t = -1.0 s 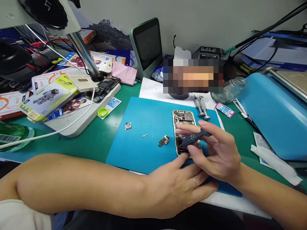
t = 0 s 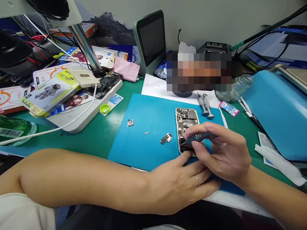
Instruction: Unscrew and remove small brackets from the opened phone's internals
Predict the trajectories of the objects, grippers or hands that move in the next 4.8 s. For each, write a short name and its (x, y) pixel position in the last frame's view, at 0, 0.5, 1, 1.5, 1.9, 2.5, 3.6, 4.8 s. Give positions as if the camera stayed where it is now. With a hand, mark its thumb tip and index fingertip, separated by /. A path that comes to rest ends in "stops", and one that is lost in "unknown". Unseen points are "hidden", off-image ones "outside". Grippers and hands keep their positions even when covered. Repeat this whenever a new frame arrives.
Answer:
dark gray precision screwdriver: (197, 137) (202, 135) (198, 137) (201, 137) (203, 137) (202, 132) (201, 134) (209, 138)
left hand: (197, 190)/(219, 180) (197, 188)/(218, 179) (197, 190)/(218, 179) (201, 192)/(220, 180) (203, 192)/(222, 180) (196, 192)/(221, 180) stops
right hand: (194, 143)/(205, 125) (195, 140)/(213, 119) (194, 142)/(207, 121) (195, 141)/(211, 119) (196, 142)/(212, 119) (197, 138)/(212, 116) (195, 140)/(210, 118) (203, 142)/(221, 121)

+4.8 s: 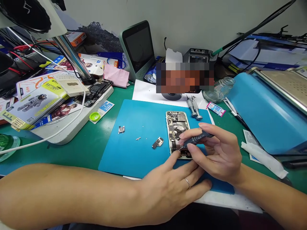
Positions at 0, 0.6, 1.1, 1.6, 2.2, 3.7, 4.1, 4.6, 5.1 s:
left hand: (189, 194)/(210, 180) (194, 196)/(211, 180) (195, 196)/(211, 180) (196, 195)/(212, 180) (194, 196)/(212, 180) (192, 197)/(210, 180) (192, 197)/(211, 180) stops

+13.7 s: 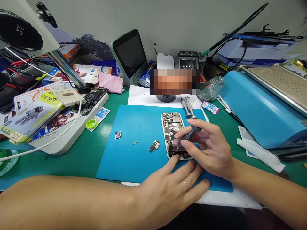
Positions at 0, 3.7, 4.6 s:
dark gray precision screwdriver: (188, 137) (202, 131) (202, 129)
right hand: (183, 142)/(186, 122) (197, 137)/(201, 119) (197, 134)/(199, 116)

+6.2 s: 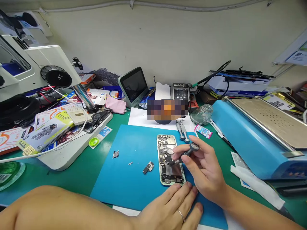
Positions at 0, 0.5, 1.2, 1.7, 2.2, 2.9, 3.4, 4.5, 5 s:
dark gray precision screwdriver: (188, 152) (202, 158) (187, 150) (187, 164) (181, 128) (189, 145) (192, 141) (177, 160) (176, 161)
left hand: (193, 218)/(202, 202) (195, 217)/(202, 204) (196, 218)/(202, 202) (197, 218)/(202, 203) (198, 227)/(204, 203) outside/(203, 202) (195, 223)/(204, 203) outside/(200, 202) (193, 229)/(200, 201)
right hand: (186, 157)/(188, 138) (186, 151)/(186, 145) (182, 153)/(177, 138) (183, 160)/(178, 162) (183, 124)/(172, 121) (188, 140)/(179, 128) (187, 139)/(187, 136) (175, 164)/(176, 146) (174, 164)/(173, 147)

